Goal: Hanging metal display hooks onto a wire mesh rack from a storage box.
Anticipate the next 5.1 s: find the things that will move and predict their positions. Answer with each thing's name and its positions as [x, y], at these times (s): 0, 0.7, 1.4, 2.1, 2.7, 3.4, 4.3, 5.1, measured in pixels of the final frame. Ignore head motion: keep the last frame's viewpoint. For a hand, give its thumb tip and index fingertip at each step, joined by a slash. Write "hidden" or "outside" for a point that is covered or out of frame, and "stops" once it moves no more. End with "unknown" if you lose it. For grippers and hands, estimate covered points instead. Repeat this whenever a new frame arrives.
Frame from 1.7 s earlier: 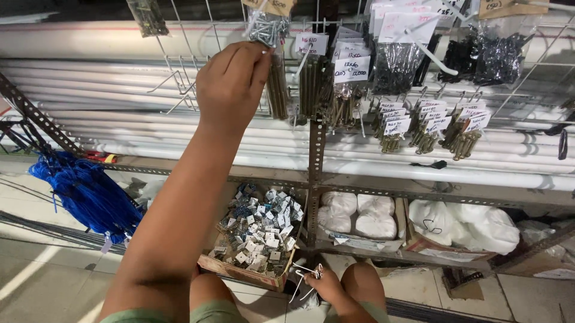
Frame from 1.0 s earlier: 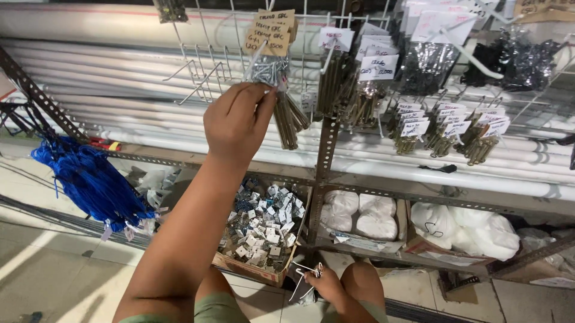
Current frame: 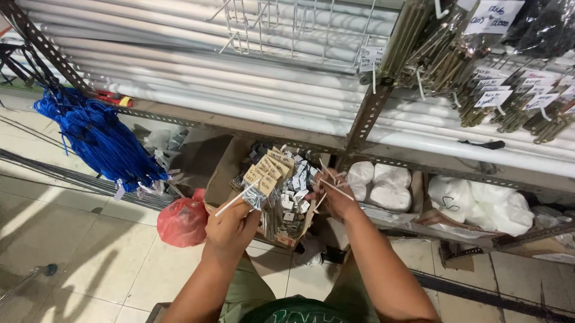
bunch of white wire hooks: [330, 186] [308, 180] [285, 159] [274, 160] [278, 192] [272, 187] [290, 191] [327, 236]
screw packets with brown labels: [265, 179] [267, 194] hidden hidden hidden hidden hidden hidden
white wire display hook: [234, 200] [234, 186] [257, 196] [243, 201] [259, 191] [259, 190] [269, 189] [311, 226]
left hand: [258, 197]/[255, 207] [254, 208]/[250, 211] [263, 197]/[263, 197] [246, 200]/[246, 202] [258, 187]/[255, 185] [260, 191]/[258, 188] [268, 203]/[267, 188] [314, 230]/[317, 222]
right hand: [320, 178]/[320, 180] [293, 171]/[294, 173] [287, 162]/[290, 156] [277, 166]/[275, 152] [275, 192]/[271, 183] [270, 186]/[271, 182] [293, 188]/[295, 191] [319, 222]/[318, 227]

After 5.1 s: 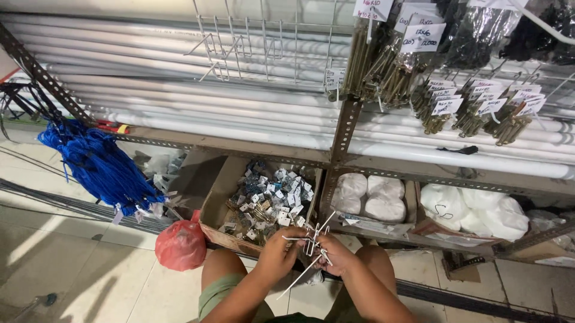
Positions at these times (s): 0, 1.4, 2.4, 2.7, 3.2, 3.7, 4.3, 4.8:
bunch of white wire hooks: [314, 248] [311, 256] [305, 159] [309, 165] [296, 190] [301, 202] [311, 194] [327, 201]
white wire display hook: [296, 239] [238, 225] [194, 170] [198, 181] [223, 197] [222, 221] [197, 157] [238, 90]
white wire display hook: hidden [258, 218] [221, 139] [245, 160] [257, 214] [268, 202] hidden hidden
left hand: [300, 242]/[302, 234] [249, 222]/[252, 220] [215, 159]/[217, 161] [228, 175]/[233, 177] [254, 213]/[257, 180] [269, 216]/[258, 193] [219, 125]/[216, 124] [246, 76]/[237, 79]
right hand: [308, 236]/[307, 240] [302, 249]/[292, 251] [292, 151]/[290, 157] [295, 161]/[290, 144] [280, 179]/[281, 178] [291, 189]/[292, 188] [332, 179]/[328, 175] [345, 185]/[344, 183]

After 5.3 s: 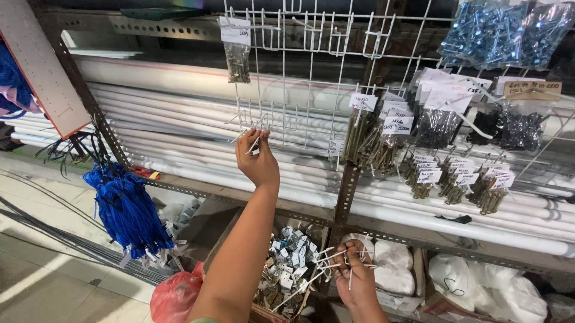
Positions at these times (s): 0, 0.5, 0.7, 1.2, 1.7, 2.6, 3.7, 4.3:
bunch of white wire hooks: [334, 263] [333, 262] [328, 263] [326, 265] [325, 267] [324, 269] [327, 271] [330, 270]
white wire display hook: [254, 144] [242, 157] [242, 144] [246, 127] [255, 156] [255, 161] [267, 153] [286, 132]
left hand: [263, 132]/[260, 131] [248, 146]/[253, 140] [251, 138]/[245, 124] [255, 117]/[260, 113] [261, 147]/[264, 141] [260, 150]/[264, 144] [278, 141]/[279, 132] [291, 117]/[293, 113]
right hand: [350, 248]/[348, 246] [344, 247]/[344, 246] [342, 248]/[341, 244] [339, 250]/[340, 246] [337, 252]/[336, 249] [335, 255]/[338, 249] [340, 256]/[339, 254] [343, 256]/[344, 253]

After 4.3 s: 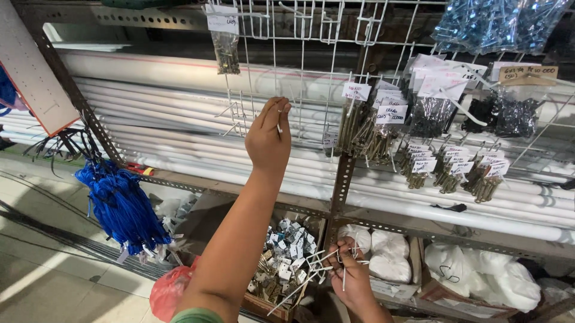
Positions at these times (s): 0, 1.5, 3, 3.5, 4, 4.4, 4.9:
bunch of white wire hooks: [327, 262] [326, 268] [328, 271] [332, 270] stops
white wire display hook: [279, 124] [277, 163] [279, 140] stops
white wire display hook: hidden hidden [274, 182] [308, 158] [310, 145] [305, 149] [303, 150]
left hand: [284, 109]/[286, 104] [279, 141]/[284, 136] [283, 169]/[276, 156] [308, 146]/[307, 141] [307, 136]/[305, 133] stops
right hand: [340, 247]/[341, 245] [337, 254]/[338, 251] [339, 256]/[340, 252] [344, 257]/[345, 256] stops

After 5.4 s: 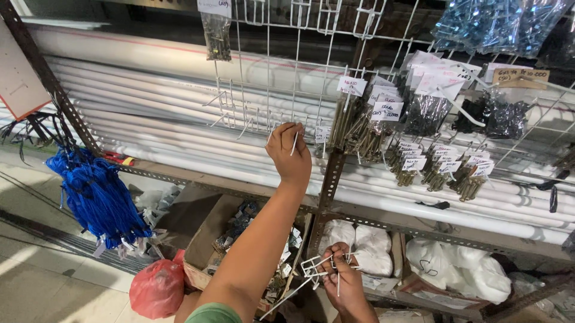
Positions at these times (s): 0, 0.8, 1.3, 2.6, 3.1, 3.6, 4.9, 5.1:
small packets with white labels: [323, 135] [323, 135] [323, 135] [323, 135] [323, 135] [323, 135] [322, 129] [314, 147]
white wire display hook: [324, 147] [324, 147] [324, 147] [324, 147] [324, 147] [324, 147] [325, 147] [313, 159]
left hand: [296, 136]/[300, 126] [294, 143]/[302, 131] [293, 142]/[303, 128] [295, 139]/[300, 128] [297, 136]/[297, 128] [314, 167]/[311, 156] [327, 144]/[325, 139] [314, 165]/[312, 161]
right hand: [332, 257]/[335, 251] [334, 255]/[337, 252] [333, 255]/[336, 251] [330, 262]/[326, 258] [334, 255]/[335, 252] stops

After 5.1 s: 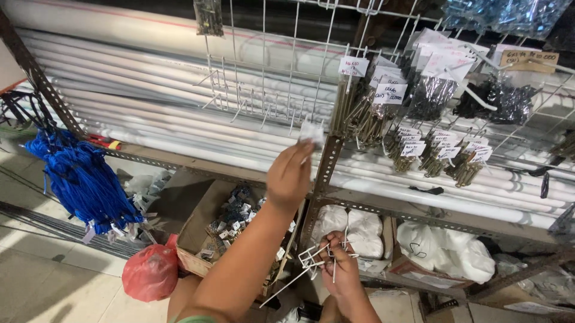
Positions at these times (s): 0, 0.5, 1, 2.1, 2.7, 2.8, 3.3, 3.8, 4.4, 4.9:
bunch of white wire hooks: [320, 257] [298, 231] [249, 226] [250, 205] [284, 237] [290, 240] [295, 247] stops
small packets with white labels: [312, 133] [270, 226] [240, 221] hidden hidden hidden hidden hidden hidden hidden
white wire display hook: [311, 145] [248, 220] [234, 228] [221, 210] [198, 138] [209, 99] [227, 66] [223, 65] [223, 85] [222, 87]
left hand: [312, 151]/[310, 147] [245, 222]/[249, 222] [227, 225]/[229, 222] [229, 217]/[223, 202] [214, 120]/[214, 117] [224, 89]/[224, 86] [237, 69]/[242, 62] [234, 67]/[225, 89] [232, 81]/[232, 75] [230, 80]/[230, 79]
right hand: [333, 241]/[329, 238] [286, 228]/[286, 217] [243, 230]/[248, 218] [243, 210]/[245, 210] [288, 216]/[275, 220] [292, 220]/[279, 224] [298, 227]/[284, 236] [294, 230]/[282, 238] [291, 233]/[279, 240] [292, 234]/[279, 240]

